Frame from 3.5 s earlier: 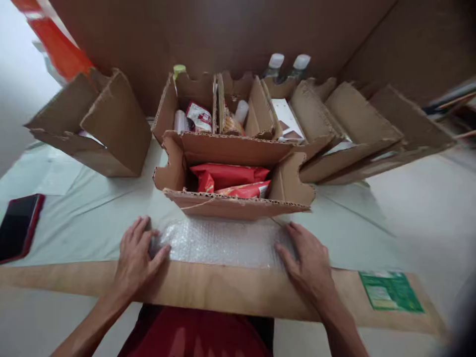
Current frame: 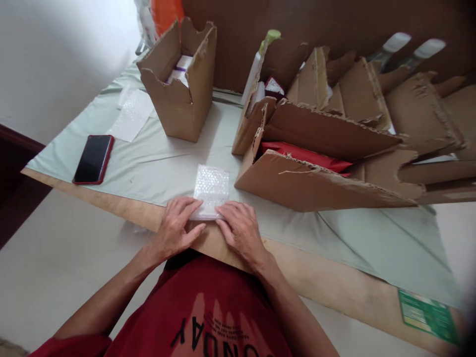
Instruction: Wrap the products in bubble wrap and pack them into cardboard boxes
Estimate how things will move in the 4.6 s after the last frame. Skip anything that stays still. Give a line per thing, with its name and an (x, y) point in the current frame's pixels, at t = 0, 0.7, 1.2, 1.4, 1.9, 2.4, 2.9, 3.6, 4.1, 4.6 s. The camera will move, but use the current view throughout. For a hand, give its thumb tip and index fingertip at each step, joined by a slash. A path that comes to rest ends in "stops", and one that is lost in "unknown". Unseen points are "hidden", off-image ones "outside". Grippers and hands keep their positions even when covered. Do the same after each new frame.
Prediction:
long bubble wrap strip: (210, 194) (213, 206) (217, 227) (224, 238) (447, 116) (288, 153) (268, 156) (268, 158) (305, 176) (355, 174)
cardboard box with red snack bags: (316, 166) (316, 166) (316, 166) (316, 166) (316, 166) (316, 166) (316, 166) (316, 166) (376, 194) outside
left hand: (202, 219)/(204, 202) (187, 220)/(179, 202) (214, 236)/(217, 224) (214, 244)/(226, 235) (218, 223)/(226, 218) (218, 221)/(226, 217) (218, 221)/(227, 217) (257, 195)/(245, 157) (300, 220)/(280, 173) (349, 236)/(326, 168)
right hand: (219, 218)/(212, 210) (222, 214)/(218, 206) (225, 239)/(235, 201) (228, 248)/(225, 238) outside (304, 145)/(298, 135) (265, 158)/(263, 160) (378, 220)/(392, 203) (396, 234)/(385, 216) outside

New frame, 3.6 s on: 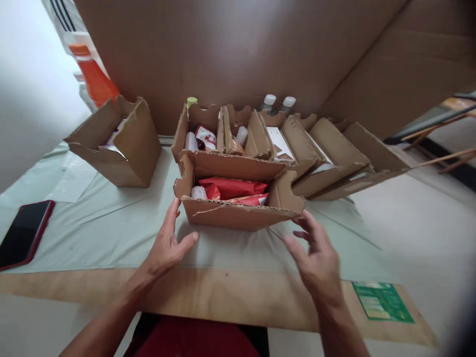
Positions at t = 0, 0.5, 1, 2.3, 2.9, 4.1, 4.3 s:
long bubble wrap strip: (199, 193) (220, 207) (234, 205) (131, 249) (143, 223) hidden hidden
cardboard box with red snack bags: (237, 195) (269, 211) (309, 214) (128, 215) (128, 196) (154, 145) (154, 145)
left hand: (195, 230)/(181, 196) (223, 249)/(206, 207) (245, 258)/(224, 201) unknown
right hand: (284, 230)/(294, 211) (292, 240)/(291, 224) (352, 257)/(338, 226) (168, 195)/(175, 172) (166, 196)/(167, 174) (190, 187)/(186, 185) (191, 187)/(187, 185)

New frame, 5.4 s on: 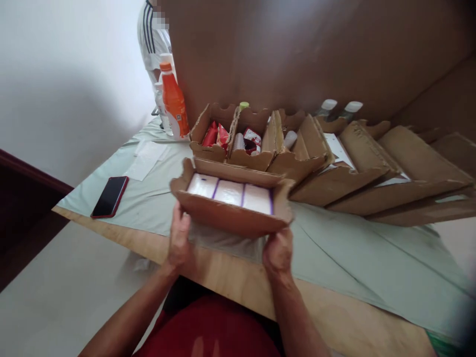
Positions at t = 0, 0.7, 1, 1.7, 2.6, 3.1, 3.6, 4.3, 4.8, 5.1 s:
cardboard box with white and purple packs: (231, 200) (288, 201) (286, 200) (286, 200) (280, 200) (277, 194) stops
wide bubble wrap sheet: (144, 163) (148, 161) (167, 173) (207, 262) (262, 259) (262, 259) (259, 259) (270, 251) (264, 261) (257, 255)
left hand: (184, 213)/(184, 197) (147, 173)/(148, 172) (156, 192)/(158, 194) (179, 300)/(188, 307) (234, 219)/(233, 204) (228, 223)/(225, 201) (232, 268)/(239, 248) (226, 234)/(230, 236) (228, 252)/(242, 243) (232, 252)/(241, 237)
right hand: (278, 216)/(267, 205) (312, 235)/(310, 234) (322, 239)/(323, 232) (229, 248)/(235, 231) (302, 229)/(302, 217) (308, 240)/(308, 228) (286, 282)/(280, 263) (313, 269)/(306, 267) (289, 275)/(281, 263) (271, 271)/(263, 255)

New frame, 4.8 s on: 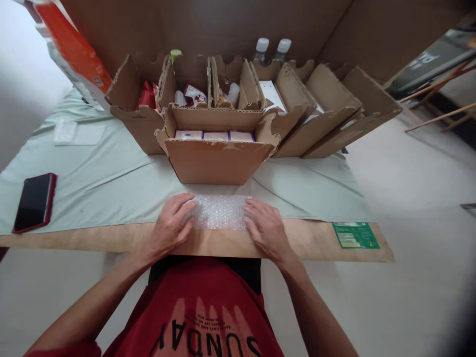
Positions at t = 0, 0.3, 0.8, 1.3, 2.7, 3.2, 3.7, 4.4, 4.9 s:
cardboard box with white and purple packs: (216, 147) (216, 147) (216, 147) (216, 147) (216, 147) (216, 147) (216, 147) (231, 157) (260, 152)
wide bubble wrap sheet: (219, 212) (218, 210) (218, 212) (215, 224) (220, 132) (220, 135) (221, 127) (226, 153) (250, 148)
left hand: (189, 215)/(199, 204) (197, 215)/(204, 200) (186, 207)/(189, 204) (186, 222)/(189, 213) (181, 113)/(185, 117) unknown
right hand: (244, 217)/(237, 210) (232, 220)/(224, 209) (244, 205)/(243, 204) (248, 225)/(240, 215) (260, 128)/(257, 132) (266, 124)/(258, 132) (273, 113)/(261, 123) (253, 178)/(258, 175) (293, 181)/(290, 164)

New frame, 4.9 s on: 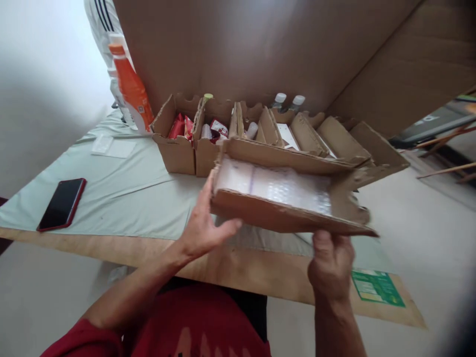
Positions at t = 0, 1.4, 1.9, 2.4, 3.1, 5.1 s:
cardboard box with white and purple packs: (283, 191) hidden (148, 129) (139, 128) stops
wide bubble wrap sheet: (273, 186) hidden (148, 117) stops
right hand: (312, 222)/(307, 204) (159, 190)/(159, 183) (167, 193)/(164, 187) (166, 204)/(163, 198) (186, 259)/(186, 249) (349, 159)/(341, 154)

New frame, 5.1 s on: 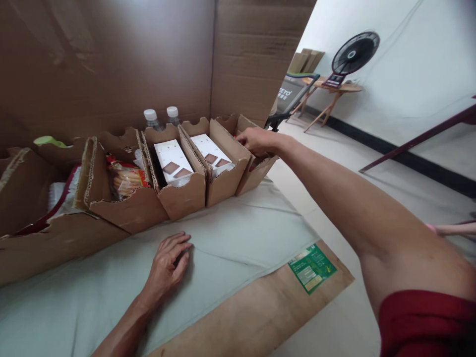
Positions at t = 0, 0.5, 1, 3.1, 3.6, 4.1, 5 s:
small folded bubble wrap piece: hidden hidden (232, 130) (141, 285) (141, 283) (137, 298) (132, 312)
small bubble wrap roll: (223, 170) (223, 170) (223, 170) hidden hidden (140, 257) (118, 313)
left hand: (185, 252)/(192, 247) (185, 251)/(192, 246) (185, 250)/(192, 246) (129, 278)/(108, 253) (119, 277)/(107, 255) (90, 292)/(98, 269) (114, 314)/(87, 291)
right hand: (238, 154)/(232, 150) (228, 146)/(226, 146) (232, 125)/(232, 126) (216, 169)/(219, 168) unknown

